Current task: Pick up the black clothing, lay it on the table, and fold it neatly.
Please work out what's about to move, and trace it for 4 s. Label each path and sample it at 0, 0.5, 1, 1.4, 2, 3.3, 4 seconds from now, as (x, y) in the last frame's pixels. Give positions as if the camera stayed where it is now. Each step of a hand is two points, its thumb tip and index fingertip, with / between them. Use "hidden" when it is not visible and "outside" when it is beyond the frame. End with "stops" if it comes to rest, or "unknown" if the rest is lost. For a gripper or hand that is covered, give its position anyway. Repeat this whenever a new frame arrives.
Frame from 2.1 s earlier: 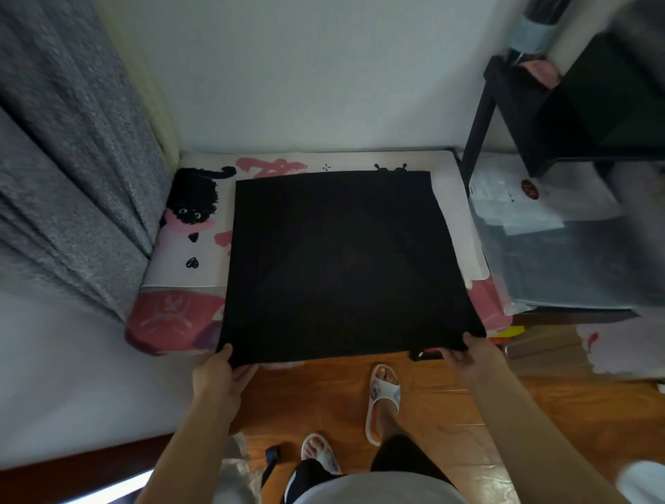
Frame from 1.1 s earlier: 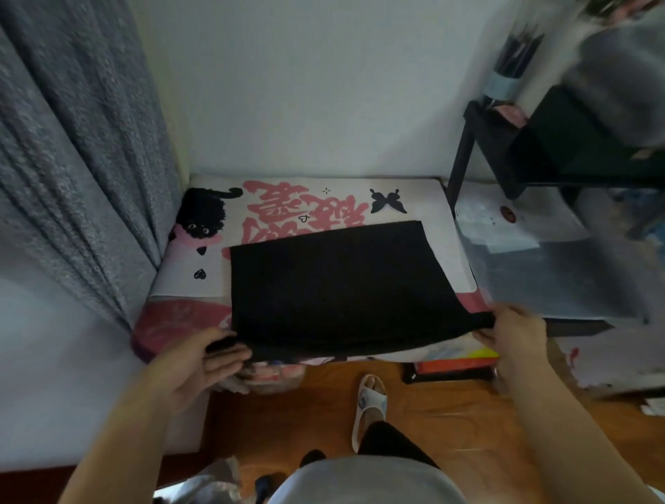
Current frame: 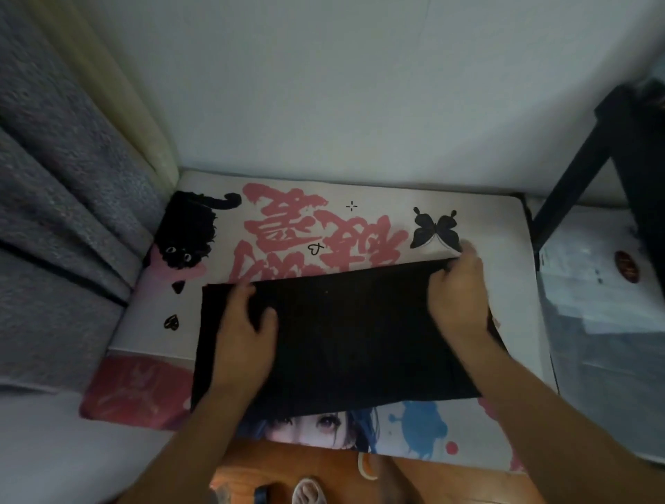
black clothing: (345, 339) (343, 338) (353, 338) (346, 339) (345, 339) (335, 390) (405, 396)
left hand: (269, 308)/(248, 276) (255, 333)/(239, 307) (280, 324)/(265, 292) (281, 324)/(266, 291) (282, 322)/(264, 284) (213, 401)/(198, 396) (438, 422)/(424, 350)
right hand: (443, 275)/(458, 247) (433, 296)/(453, 271) (317, 313)/(325, 277) (341, 293)/(346, 263) (415, 304)/(423, 273) (398, 351)/(411, 311) (414, 375)/(406, 368)

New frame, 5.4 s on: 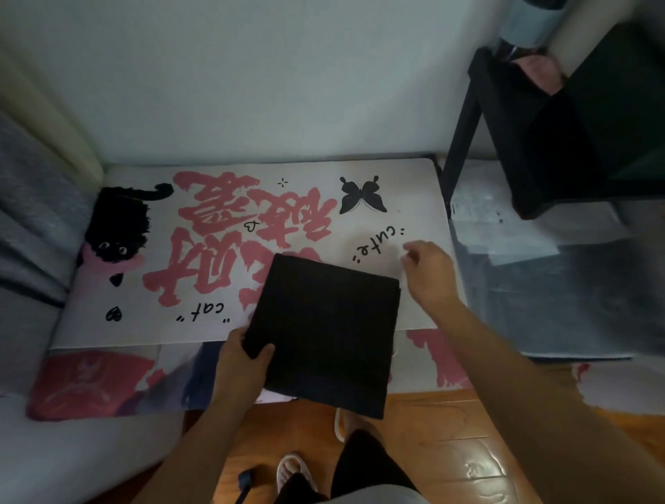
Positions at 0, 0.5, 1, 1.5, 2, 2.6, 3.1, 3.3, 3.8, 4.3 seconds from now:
black clothing: (326, 330) (331, 328) (322, 332) (320, 344) (352, 423) outside outside outside outside outside
left hand: (270, 346)/(252, 328) (273, 345)/(254, 326) (264, 360)/(247, 344) (260, 365)/(258, 358) (312, 359)/(321, 325) unknown
right hand: (409, 257)/(406, 249) (408, 212)/(404, 212) (336, 313)/(333, 311) (424, 358)/(419, 362) (502, 428)/(477, 409) outside outside outside outside outside

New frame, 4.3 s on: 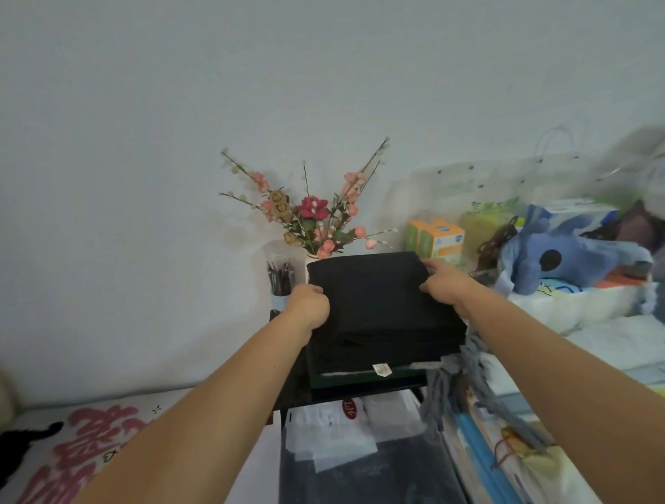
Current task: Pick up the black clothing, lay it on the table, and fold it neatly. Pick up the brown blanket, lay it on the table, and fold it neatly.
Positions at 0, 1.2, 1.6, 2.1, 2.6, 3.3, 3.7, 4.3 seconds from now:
black clothing: (379, 309) (109, 459) stops
left hand: (317, 304)/(322, 289) (233, 396)/(248, 406) outside unknown
right hand: (423, 285)/(419, 261) (255, 391)/(247, 393) outside unknown

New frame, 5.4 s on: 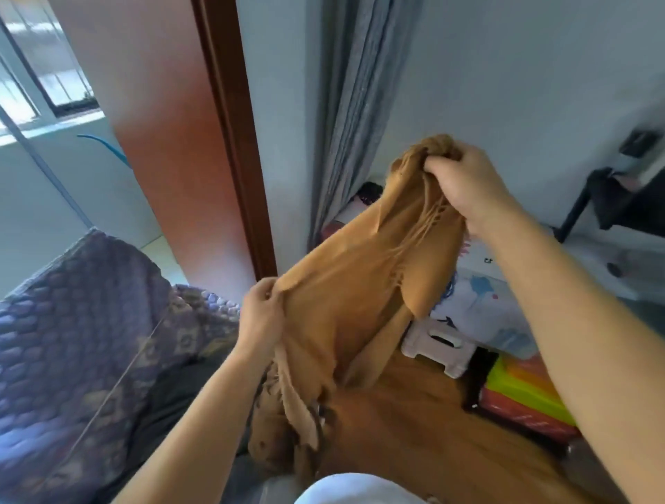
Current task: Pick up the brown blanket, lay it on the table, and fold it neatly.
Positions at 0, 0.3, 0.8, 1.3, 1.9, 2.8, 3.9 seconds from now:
brown fringed blanket: (353, 291) (341, 306) (349, 297) (360, 279) (365, 286) (395, 277) (476, 264)
left hand: (281, 289)/(295, 288) (358, 212)/(357, 185) (324, 226)/(342, 231) (327, 205)/(335, 225) (410, 175)/(397, 169) (373, 243)/(362, 233) (359, 159)/(374, 147)
right hand: (419, 160)/(410, 154) (361, 215)/(375, 226) (378, 208)/(375, 152) (420, 163)/(413, 169) (372, 191)/(375, 195) (440, 162)/(454, 151) outside

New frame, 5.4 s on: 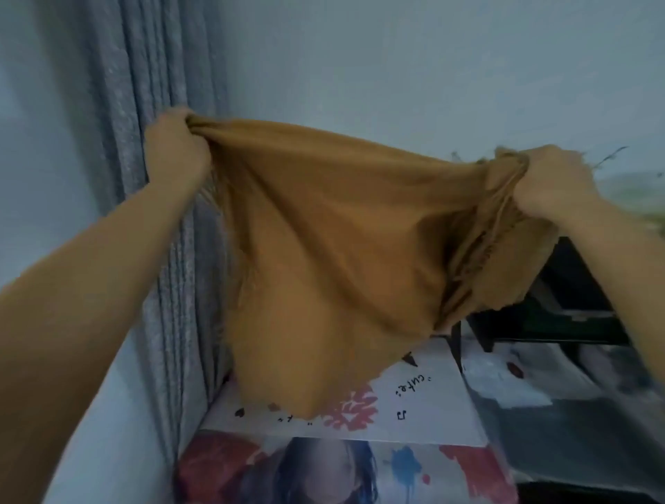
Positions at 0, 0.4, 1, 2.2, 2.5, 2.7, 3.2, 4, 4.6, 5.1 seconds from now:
brown fringed blanket: (348, 249) (328, 379) (345, 417) (325, 421) (322, 418) (319, 416) (365, 401) (445, 363) (433, 346) (445, 343)
left hand: (186, 141)/(203, 133) (194, 403)/(212, 376) (233, 446)/(229, 459) (171, 498)/(164, 502) (279, 468)/(264, 433) (446, 472)/(415, 426) (458, 392)/(446, 365) (419, 271)/(430, 270) (384, 233)/(391, 235) (401, 227)/(400, 241)

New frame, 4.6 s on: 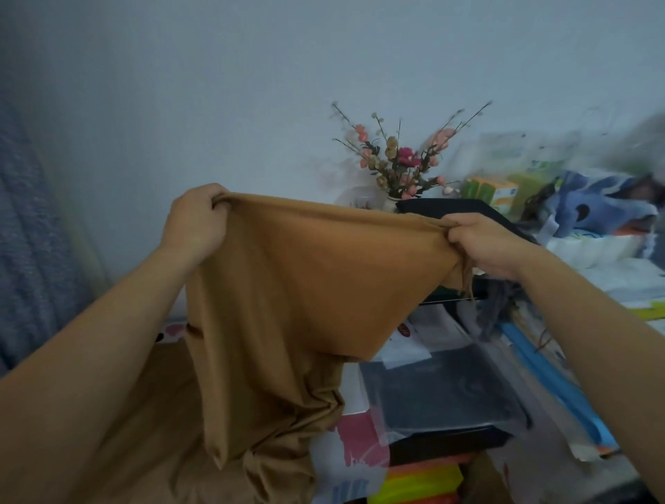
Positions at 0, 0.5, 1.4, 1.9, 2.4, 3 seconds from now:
brown fringed blanket: (281, 338) (293, 334) (242, 424) (246, 418) (258, 401) (231, 411)
left hand: (222, 202)/(234, 204) (240, 195)/(244, 211) (343, 469)/(349, 470) (366, 448)/(306, 407) (279, 380)/(291, 378) (290, 393)/(299, 394)
right hand: (454, 241)/(444, 245) (486, 183)/(474, 189) (362, 475)/(345, 436) (409, 316)/(401, 329) (464, 250)/(460, 259) (365, 321)/(349, 320)

